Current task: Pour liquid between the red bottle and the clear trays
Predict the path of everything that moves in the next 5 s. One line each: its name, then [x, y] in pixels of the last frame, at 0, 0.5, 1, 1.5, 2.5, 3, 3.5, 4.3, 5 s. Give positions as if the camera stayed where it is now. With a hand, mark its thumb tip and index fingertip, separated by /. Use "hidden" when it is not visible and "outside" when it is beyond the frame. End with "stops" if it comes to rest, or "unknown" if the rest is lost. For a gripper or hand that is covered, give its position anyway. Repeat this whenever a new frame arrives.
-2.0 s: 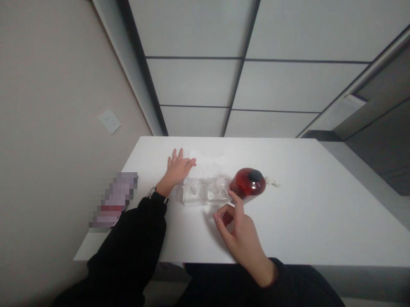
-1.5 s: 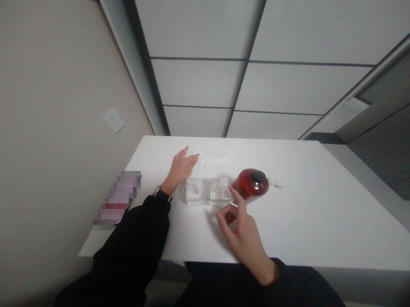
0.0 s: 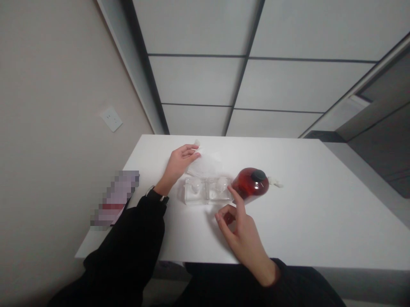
white paper tissue: [204, 164] [202, 181] [208, 179] [214, 181] [202, 164] [201, 162] [201, 165] [198, 160] [199, 160]
left hand: [201, 155]/[199, 150] [209, 173]/[212, 178] [211, 193]/[214, 193] [213, 181]/[211, 186] [190, 154]/[188, 148] [203, 150]/[206, 149] [213, 159]/[212, 159] [197, 150]/[197, 149] [189, 146]/[190, 139]
right hand: [219, 213]/[227, 185] [220, 210]/[227, 186] [219, 211]/[226, 186] [219, 210]/[225, 187] [228, 213]/[235, 185] [226, 214]/[225, 192] [228, 215]/[225, 194] [228, 216]/[223, 197] [229, 214]/[222, 198]

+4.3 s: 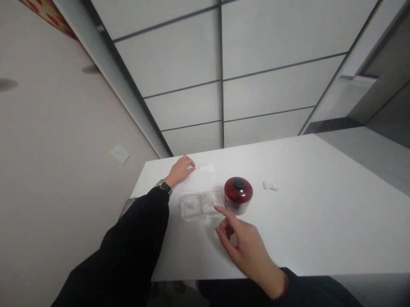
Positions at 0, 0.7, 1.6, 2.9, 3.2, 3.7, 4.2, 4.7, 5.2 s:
left hand: [194, 168]/[194, 166] [187, 165]/[187, 158] [208, 189]/[214, 175] [212, 202]/[218, 193] [216, 204]/[225, 180] [209, 203]/[228, 174] [201, 203]/[231, 176] [213, 205]/[224, 185] [215, 203]/[220, 178]
right hand: [219, 227]/[212, 209] [220, 226]/[212, 210] [240, 222]/[230, 217] [229, 202]/[241, 180] stops

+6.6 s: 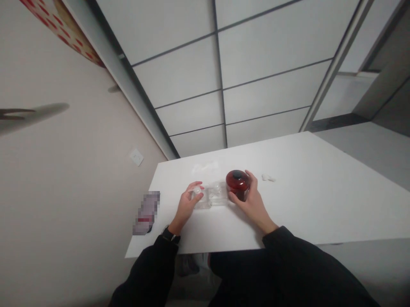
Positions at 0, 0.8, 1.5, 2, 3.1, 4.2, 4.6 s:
left hand: [202, 193]/[203, 190] [205, 195]/[205, 189] [202, 196]/[200, 191] [203, 196]/[200, 193] [210, 201]/[202, 183] [211, 205]/[194, 176] [211, 204]/[195, 177]
right hand: [229, 193]/[244, 172] [218, 193]/[218, 183] [213, 194]/[215, 191] [216, 198]/[216, 191] [231, 179]/[230, 179] [234, 182]/[233, 177] [235, 183]/[232, 176]

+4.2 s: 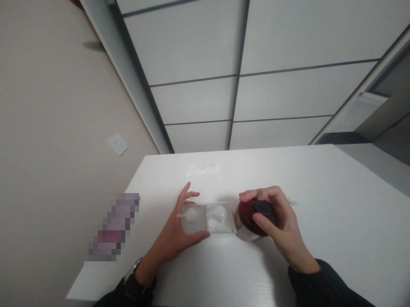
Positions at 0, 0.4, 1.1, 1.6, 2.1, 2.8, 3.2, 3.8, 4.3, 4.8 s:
black bottle cap: [262, 208] [263, 208] [264, 207] [282, 177] [258, 186] [250, 188] [248, 191] stops
left hand: [209, 232]/[189, 184] [208, 230]/[191, 184] [209, 230]/[194, 186] [208, 230]/[195, 188] [200, 238]/[196, 197] [181, 167]/[184, 165] [188, 168]/[188, 168] [188, 166]/[189, 166] [188, 164]/[188, 165] [186, 162]/[186, 163]
right hand: [255, 211]/[252, 201] [258, 213]/[251, 199] [266, 213]/[247, 204] [274, 181]/[275, 173] [252, 188]/[258, 187] [250, 191]/[245, 186] [250, 194]/[242, 188] [253, 179]/[246, 173] [220, 162]/[217, 161] [218, 162]/[215, 162]

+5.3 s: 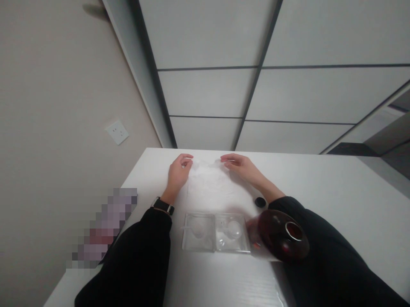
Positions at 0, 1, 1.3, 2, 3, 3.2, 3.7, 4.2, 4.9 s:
left hand: [190, 162]/[192, 159] [204, 172]/[208, 165] [206, 173]/[207, 164] [207, 178]/[209, 164] [197, 195]/[199, 197] [197, 194]/[198, 196] [197, 194]/[199, 197] [197, 195]/[198, 199] [198, 197]/[198, 201]
right hand: [224, 164]/[220, 159] [221, 171]/[217, 163] [220, 172]/[217, 162] [229, 195]/[231, 191] [236, 195]/[233, 199] [236, 196]/[233, 199] [236, 199]/[233, 201] [236, 200]/[234, 203] [234, 203]/[233, 204]

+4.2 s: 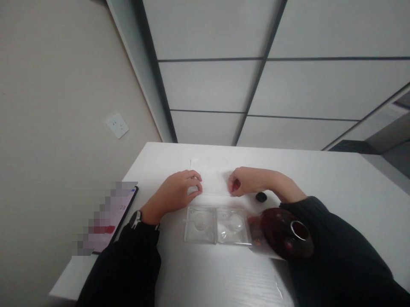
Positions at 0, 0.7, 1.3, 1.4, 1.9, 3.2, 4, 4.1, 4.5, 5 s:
left hand: [198, 189]/[199, 194] [199, 191]/[198, 195] [201, 189]/[204, 176] [201, 190]/[204, 176] [199, 179]/[201, 170] [204, 248]/[206, 214] [204, 253]/[205, 212] stops
right hand: [237, 195]/[234, 197] [235, 198]/[234, 198] [242, 177]/[241, 180] [244, 175]/[244, 178] [256, 159]/[258, 162] [279, 202]/[278, 209] [273, 209]/[276, 211] stops

